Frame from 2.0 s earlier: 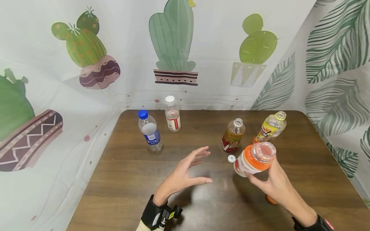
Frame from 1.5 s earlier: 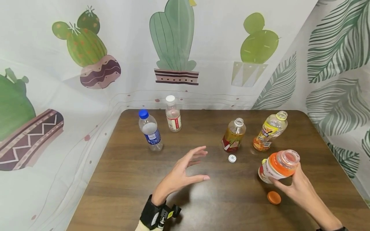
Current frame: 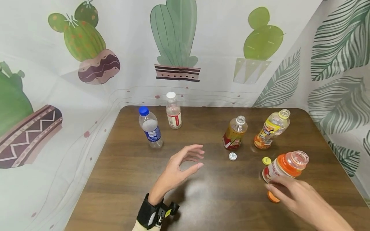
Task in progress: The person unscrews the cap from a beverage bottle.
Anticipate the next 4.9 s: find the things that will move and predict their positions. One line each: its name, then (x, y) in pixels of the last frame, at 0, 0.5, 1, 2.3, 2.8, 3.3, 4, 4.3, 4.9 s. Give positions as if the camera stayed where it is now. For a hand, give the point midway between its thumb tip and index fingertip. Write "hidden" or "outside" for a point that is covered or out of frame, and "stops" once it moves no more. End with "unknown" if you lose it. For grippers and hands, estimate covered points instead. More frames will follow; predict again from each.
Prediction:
clear bottle with red and white label: (173, 113) (173, 113) (173, 113) (182, 119) (203, 145) (210, 161) (208, 161) (207, 162) (209, 169)
wide white bottle cap: (171, 96) (171, 96) (171, 96) (181, 97) (205, 120) (213, 137) (222, 139) (221, 141) (219, 146)
left hand: (199, 155) (193, 158) (190, 158) (178, 144) (195, 148) (209, 160) (210, 159) (209, 161) (211, 168)
right hand: (264, 183) (198, 121) (175, 103) (176, 106) (199, 133) (208, 147) (219, 140) (218, 142) (213, 148)

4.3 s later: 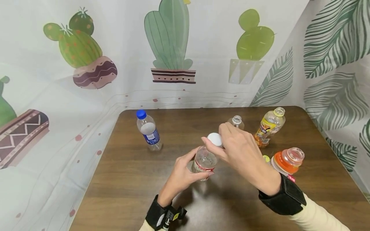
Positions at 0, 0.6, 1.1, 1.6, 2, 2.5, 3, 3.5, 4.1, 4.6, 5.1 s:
wide white bottle cap: (215, 139) (214, 144) (217, 145) (216, 140) (212, 138) (210, 136) (211, 138) (214, 137) (213, 138) (217, 140) (233, 159)
left hand: (207, 160) (208, 167) (210, 168) (208, 163) (205, 160) (205, 160) (206, 161) (206, 161) (205, 161) (205, 162) (202, 161)
right hand: (212, 140) (208, 147) (210, 148) (214, 142) (210, 140) (206, 140) (205, 143) (210, 141) (210, 140) (210, 142) (225, 160)

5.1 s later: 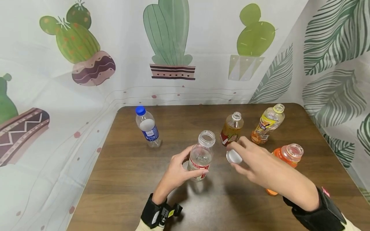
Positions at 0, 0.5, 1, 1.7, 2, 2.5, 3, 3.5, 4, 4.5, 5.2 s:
clear bottle with red and white label: (201, 158) (199, 155) (197, 155) (198, 154) (200, 153) (205, 156) (204, 156) (219, 154) (240, 158) (242, 158) (245, 158)
wide white bottle cap: (234, 157) (239, 181) (238, 188) stops
left hand: (202, 158) (199, 156) (198, 155) (198, 154) (200, 154) (205, 157) (205, 158) (204, 154) (201, 153) (200, 152) (192, 152)
right hand: (226, 158) (234, 182) (233, 189) (231, 186) (224, 163) (205, 150) (204, 151) (220, 147) (243, 151) (243, 152) (245, 138)

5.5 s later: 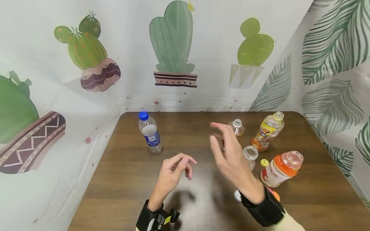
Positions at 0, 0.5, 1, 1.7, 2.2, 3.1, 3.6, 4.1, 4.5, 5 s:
clear bottle with blue label: (151, 134) (151, 134) (151, 134) (158, 129) (177, 121) (192, 146) (190, 155) (194, 157) (196, 161) (201, 167)
blue bottle cap: (143, 116) (143, 116) (143, 116) (152, 111) (172, 100) (192, 125) (192, 134) (208, 136) (211, 140) (217, 143)
left hand: (189, 161) (189, 167) (188, 166) (186, 163) (184, 157) (184, 150) (190, 157) (197, 158) (199, 162) (202, 169)
right hand: (209, 130) (165, 123) (149, 122) (153, 122) (172, 114) (187, 140) (188, 146) (201, 138) (204, 140) (209, 146)

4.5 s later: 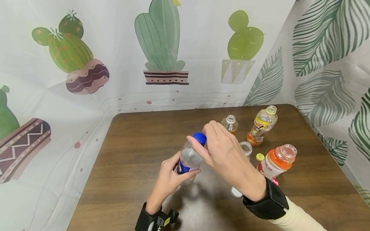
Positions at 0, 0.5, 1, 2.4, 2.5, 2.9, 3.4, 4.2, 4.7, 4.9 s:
clear bottle with blue label: (189, 160) (194, 167) (196, 175) (194, 158) (194, 158) (194, 159) (195, 166) stops
blue bottle cap: (199, 139) (206, 142) (204, 148) (205, 135) (206, 135) (206, 135) (204, 141) (209, 140) stops
left hand: (193, 162) (196, 168) (196, 177) (195, 158) (195, 159) (196, 160) (196, 168) stops
right hand: (195, 139) (200, 144) (197, 151) (203, 137) (203, 137) (203, 137) (198, 143) (205, 143) stops

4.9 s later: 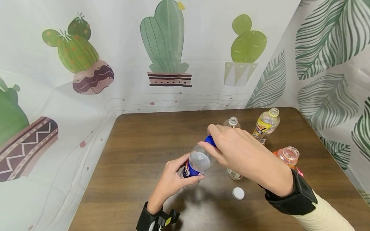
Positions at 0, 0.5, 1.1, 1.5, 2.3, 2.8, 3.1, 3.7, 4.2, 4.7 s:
clear bottle with blue label: (197, 164) (198, 165) (198, 166) (198, 165) (198, 164) (197, 165) (197, 166) (197, 172) (199, 174) (188, 169)
blue bottle cap: (210, 141) (206, 145) (208, 145) (209, 144) (211, 141) (210, 143) (209, 146) (209, 150) (216, 140) (201, 140)
left hand: (198, 165) (198, 169) (199, 171) (199, 169) (199, 167) (199, 169) (198, 170) (198, 175) (198, 178) (188, 172)
right hand: (205, 144) (204, 149) (205, 149) (199, 143) (208, 142) (208, 145) (204, 146) (203, 153) (209, 144) (196, 138)

